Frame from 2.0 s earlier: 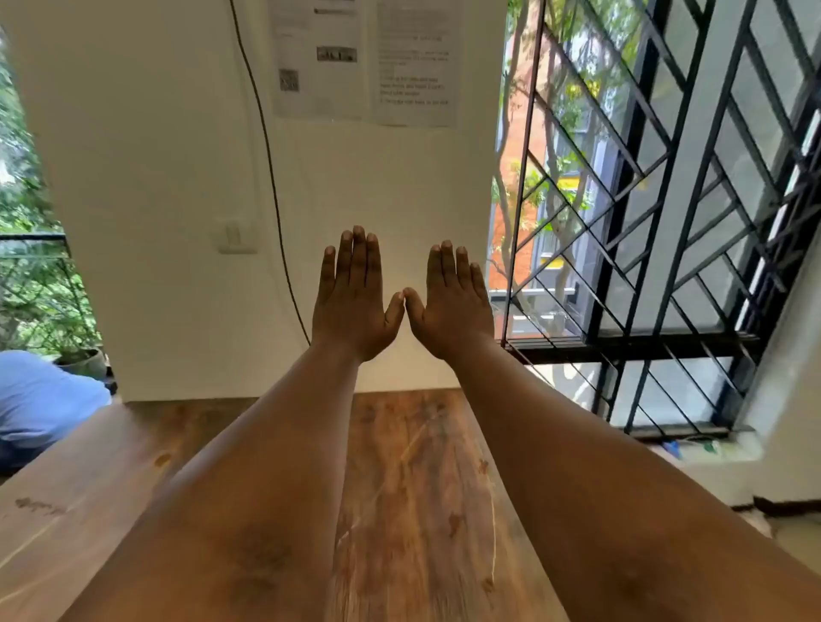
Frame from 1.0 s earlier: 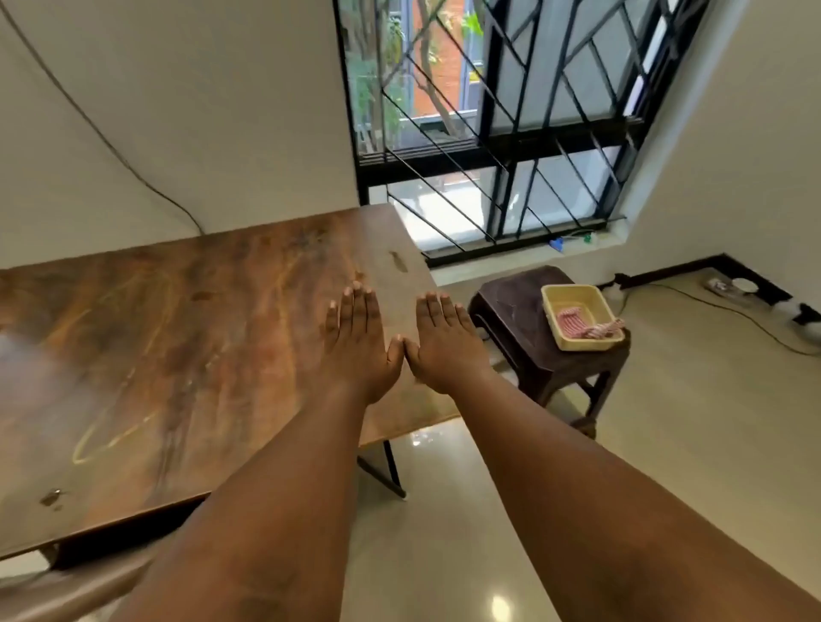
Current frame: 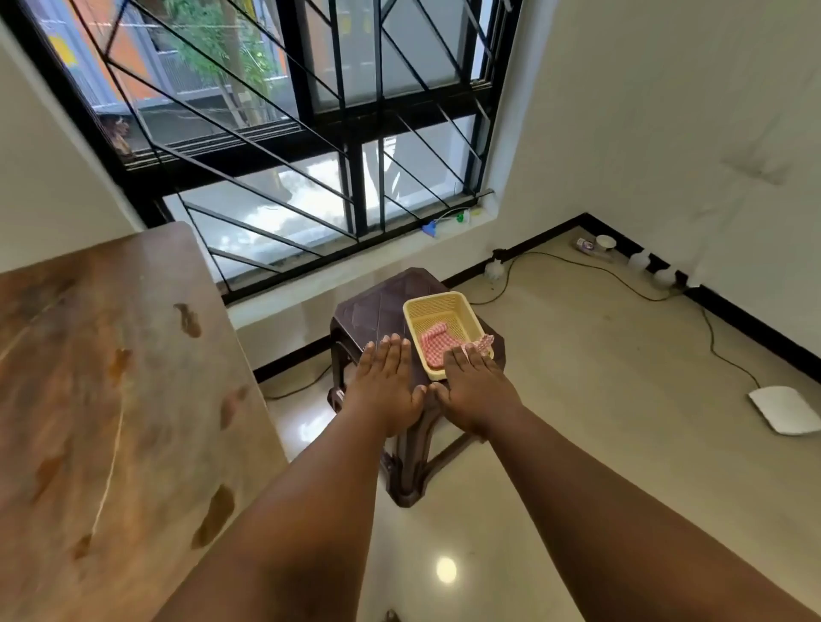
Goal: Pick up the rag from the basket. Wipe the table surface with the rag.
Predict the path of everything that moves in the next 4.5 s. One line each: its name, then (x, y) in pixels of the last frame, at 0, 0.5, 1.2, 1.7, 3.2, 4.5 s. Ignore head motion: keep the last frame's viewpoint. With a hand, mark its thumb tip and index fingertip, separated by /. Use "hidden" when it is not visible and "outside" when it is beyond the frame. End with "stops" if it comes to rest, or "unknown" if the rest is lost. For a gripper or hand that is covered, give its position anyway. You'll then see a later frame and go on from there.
red and white checkered rag: (450, 345) (450, 345) (450, 345) (451, 342) (352, 291) (241, 553)
left hand: (423, 380)/(403, 335) (427, 353)/(414, 318) (445, 350)/(431, 324) (437, 347)/(427, 321) (377, 326)/(353, 294) (170, 538)/(148, 496)
right hand: (434, 379)/(447, 344) (436, 349)/(438, 328) (449, 356)/(441, 338) (445, 364)/(436, 348) (368, 302)/(359, 296) outside/(222, 587)

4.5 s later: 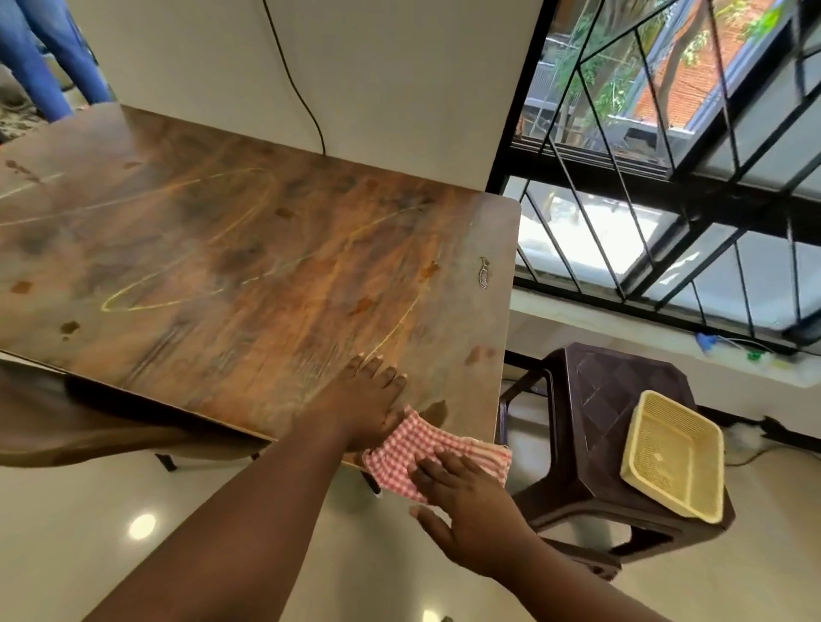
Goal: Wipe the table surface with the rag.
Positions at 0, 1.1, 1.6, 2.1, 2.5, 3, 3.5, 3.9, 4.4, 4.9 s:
red and white checkered rag: (430, 455) (455, 420) (453, 463) (434, 432) (480, 388) (455, 391) (486, 348) (466, 346) (492, 300) (485, 264)
left hand: (407, 405)/(406, 367) (355, 411)/(342, 366) (351, 405)/(343, 365) (353, 408)/(344, 364) (380, 405)/(351, 356) (406, 376)/(387, 339) (415, 374)/(398, 335) (435, 351)/(423, 313) (449, 318)/(444, 286) (460, 317)/(450, 284)
right hand: (417, 505)/(410, 465) (443, 438)/(428, 406) (448, 496)/(430, 473) (412, 459)/(400, 424) (469, 406)/(465, 375) (449, 409)/(431, 393) (491, 361)/(475, 340) (454, 370)/(438, 346) (480, 309)/(477, 286) (475, 273)/(469, 254)

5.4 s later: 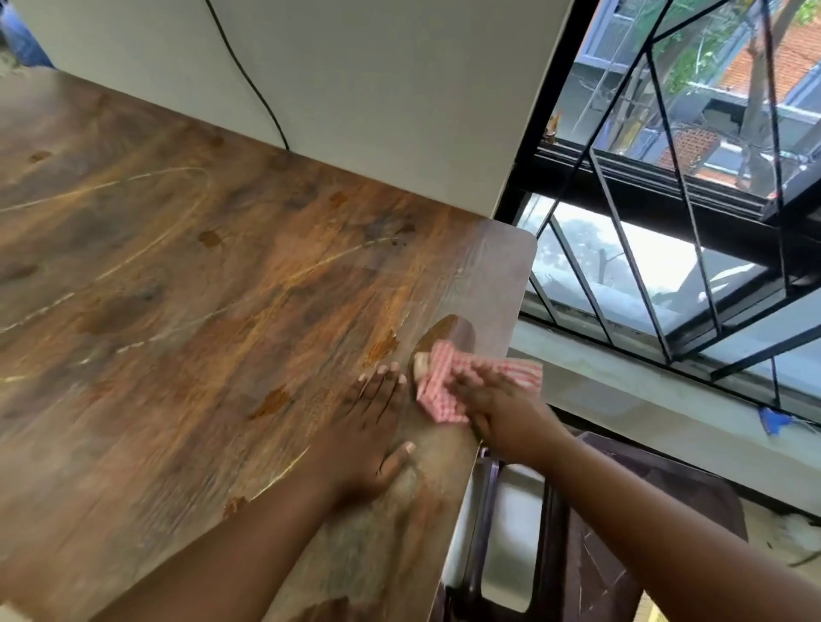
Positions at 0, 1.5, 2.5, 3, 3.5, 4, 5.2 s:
red and white checkered rag: (467, 381) (461, 333) (434, 281) (493, 231) (436, 268) (386, 220) (391, 252)
left hand: (413, 441)/(399, 383) (435, 389)/(400, 338) (433, 390)/(399, 343) (434, 389)/(398, 332) (435, 390)/(395, 340) (392, 315)/(339, 280) (389, 302)/(326, 271)
right hand: (468, 407)/(445, 375) (448, 360)/(430, 330) (420, 302)/(408, 279) (473, 240)/(472, 221) (427, 287)/(409, 267) (376, 238)/(363, 223) (385, 273)/(363, 255)

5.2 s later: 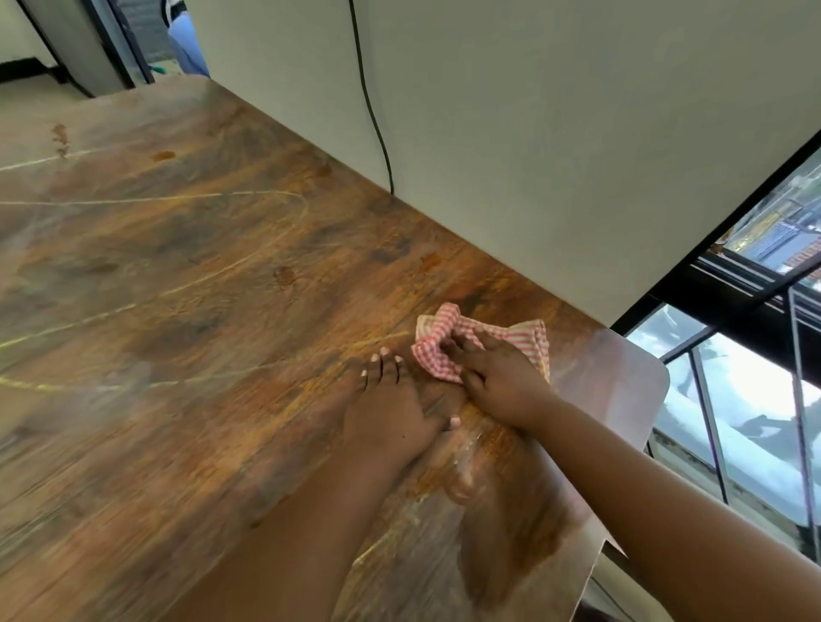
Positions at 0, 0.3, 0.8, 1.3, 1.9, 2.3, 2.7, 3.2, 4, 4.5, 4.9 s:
red and white checkered rag: (477, 345) (502, 346) (507, 400) (421, 450) (327, 511) (350, 490) (320, 592) outside outside outside outside
left hand: (459, 411)/(395, 347) (456, 415)/(393, 348) (413, 409)/(386, 359) (367, 381)/(370, 366) (372, 389)/(378, 381) (300, 441)/(314, 396) (223, 515)/(242, 447) (199, 530)/(229, 466) (172, 550)/(210, 483) stops
right hand: (463, 369)/(442, 339) (482, 362)/(470, 333) (492, 422)/(474, 385) (403, 486)/(382, 442) (298, 562)/(283, 511) (320, 530)/(306, 477) outside/(272, 585) outside outside outside outside

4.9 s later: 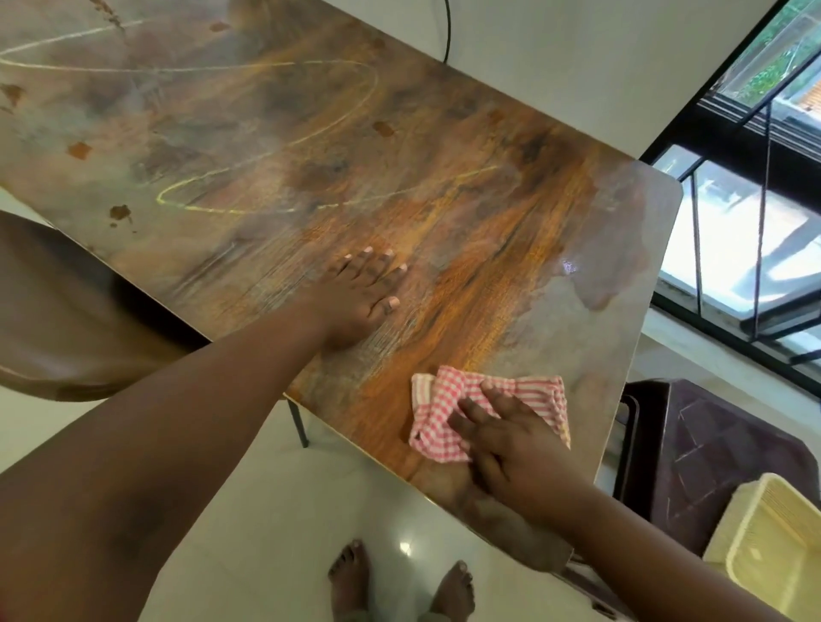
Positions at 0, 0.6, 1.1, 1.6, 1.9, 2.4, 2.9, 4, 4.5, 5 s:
red and white checkered rag: (482, 412) (506, 418) (521, 407) (522, 368) (575, 362) (564, 349) (545, 294) (395, 393) (333, 381) (353, 313)
left hand: (394, 296)/(403, 259) (395, 296)/(403, 260) (397, 297)/(404, 259) (442, 306)/(442, 269) (433, 299)/(434, 261) (438, 296)/(446, 258) (443, 295)/(442, 254) (324, 302)/(316, 259) (282, 292)/(273, 258) (287, 291)/(273, 258)
right hand: (473, 450)/(447, 417) (497, 460)/(473, 426) (509, 443)/(488, 402) (499, 395)/(487, 353) (550, 383)/(543, 342) (546, 374)/(530, 338) (523, 314)/(511, 279) (390, 444)/(374, 424) (321, 419)/(298, 399) (338, 339)/(314, 316)

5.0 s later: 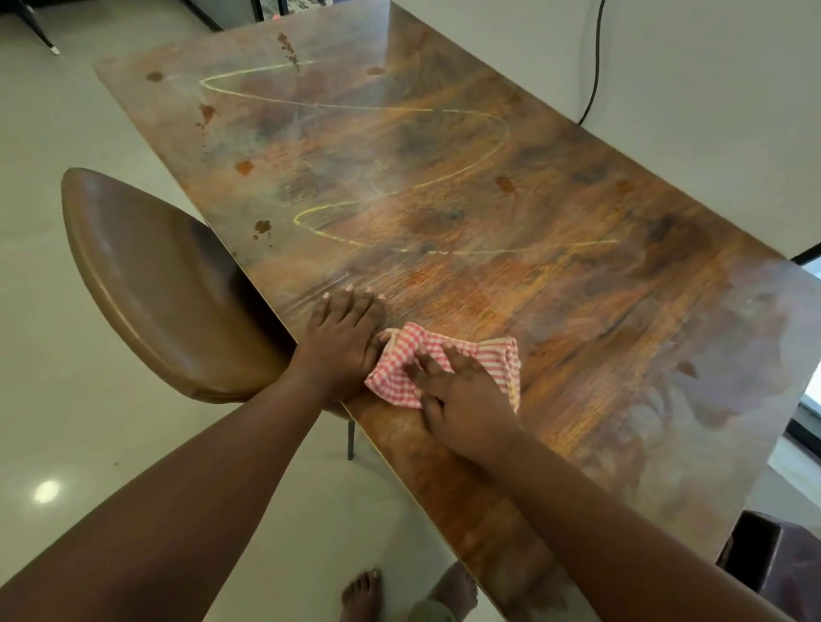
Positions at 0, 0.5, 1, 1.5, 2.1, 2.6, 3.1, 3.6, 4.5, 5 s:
red and white checkered rag: (443, 367) (496, 377) (489, 366) (519, 329) (551, 326) (563, 337) (544, 306) (575, 266) (606, 260) (613, 218)
left hand: (388, 333)/(379, 295) (399, 330)/(395, 290) (437, 326)/(440, 288) (458, 325)/(463, 284) (455, 318)/(460, 283) (454, 318)/(459, 282) (490, 273)/(496, 243) (517, 247)/(526, 220) (556, 227)/(555, 205) (559, 223)/(559, 197)
right hand: (423, 390)/(405, 360) (484, 406)/(462, 377) (472, 391)/(453, 356) (498, 348)/(484, 318) (531, 345)/(516, 313) (549, 363)/(527, 332) (525, 326)/(511, 297) (551, 279)/(546, 252) (586, 271)/(576, 246) (592, 224)/(585, 205)

